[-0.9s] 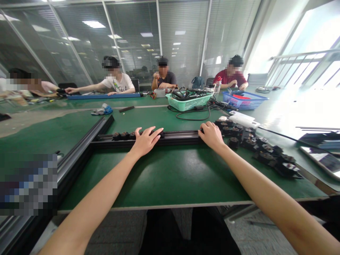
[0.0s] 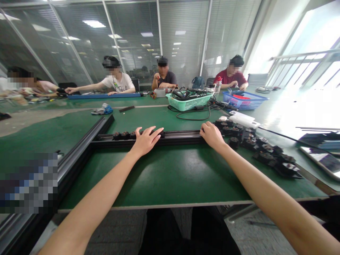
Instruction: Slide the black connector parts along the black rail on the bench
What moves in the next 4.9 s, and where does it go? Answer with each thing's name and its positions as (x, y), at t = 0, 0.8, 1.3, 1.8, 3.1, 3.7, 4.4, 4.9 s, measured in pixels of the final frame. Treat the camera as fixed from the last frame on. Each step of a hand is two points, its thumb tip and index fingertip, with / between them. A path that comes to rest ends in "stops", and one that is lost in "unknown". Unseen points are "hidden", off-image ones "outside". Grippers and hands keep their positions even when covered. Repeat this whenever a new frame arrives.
right hand: (203, 130)/(201, 131) (205, 130)/(203, 130) (206, 130)/(204, 130) (205, 129)/(204, 130) (205, 130)/(208, 128) stops

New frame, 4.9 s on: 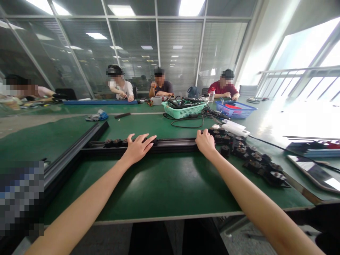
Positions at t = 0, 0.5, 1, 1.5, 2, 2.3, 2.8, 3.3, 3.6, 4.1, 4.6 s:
right hand: (200, 137)/(200, 135) (199, 137)/(199, 137) (200, 137)/(199, 138) (199, 138)/(202, 137) (199, 138)/(205, 137) stops

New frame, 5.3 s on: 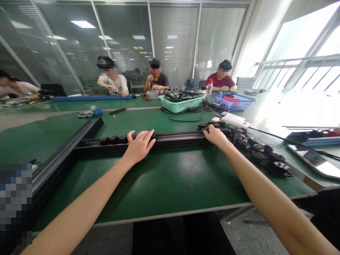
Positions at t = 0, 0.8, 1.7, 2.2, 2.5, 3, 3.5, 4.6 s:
black connector block: (208, 130) (209, 129) (212, 130) (214, 129) (217, 129) (221, 130) stops
right hand: (204, 131)/(208, 130) (205, 131)/(210, 130) (207, 131)/(212, 130) (210, 130)/(216, 128) (211, 130)/(218, 128) (214, 129)/(220, 128) (215, 129)/(221, 129) (220, 128)/(221, 124)

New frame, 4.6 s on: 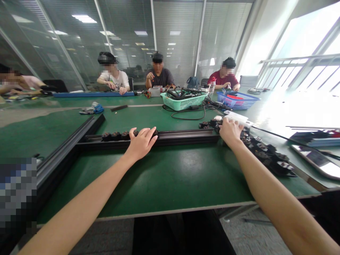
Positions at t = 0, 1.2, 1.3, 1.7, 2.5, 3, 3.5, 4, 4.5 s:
left hand: (155, 136)/(157, 128) (155, 137)/(157, 128) (155, 137)/(157, 127) (156, 138)/(156, 129) (148, 135)/(152, 130) stops
right hand: (222, 126)/(224, 123) (204, 127)/(199, 125) (196, 130)/(192, 128) (178, 142)/(173, 134) (154, 143)/(151, 132) (157, 138)/(151, 133) (158, 136)/(150, 134) (161, 136)/(151, 134) (158, 136)/(153, 134)

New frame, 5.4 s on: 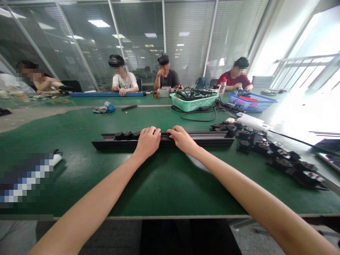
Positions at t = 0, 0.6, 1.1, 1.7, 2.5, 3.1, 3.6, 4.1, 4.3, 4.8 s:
black connector block: (171, 135) (173, 134) (175, 134) (177, 134) (179, 133) (180, 133) stops
right hand: (172, 135)/(165, 135) (172, 136)/(167, 134) (173, 136)/(170, 135) (173, 136)/(174, 134) (174, 136)/(175, 134) (176, 136)/(177, 135) (177, 135)/(177, 135) (178, 135)/(179, 134) stops

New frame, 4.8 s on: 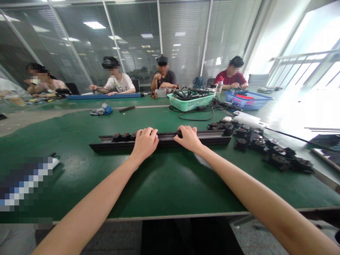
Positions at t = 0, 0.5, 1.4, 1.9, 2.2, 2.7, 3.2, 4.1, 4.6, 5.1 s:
black connector block: (180, 134) (182, 134) (183, 133) (183, 133) (183, 133) (184, 134) (186, 134) stops
right hand: (177, 136)/(178, 135) (177, 136)/(180, 135) (180, 135)/(182, 134) (181, 136)/(182, 133) (181, 135)/(181, 133) (182, 135)/(182, 134) (183, 134)/(183, 134) (184, 135)/(184, 134) stops

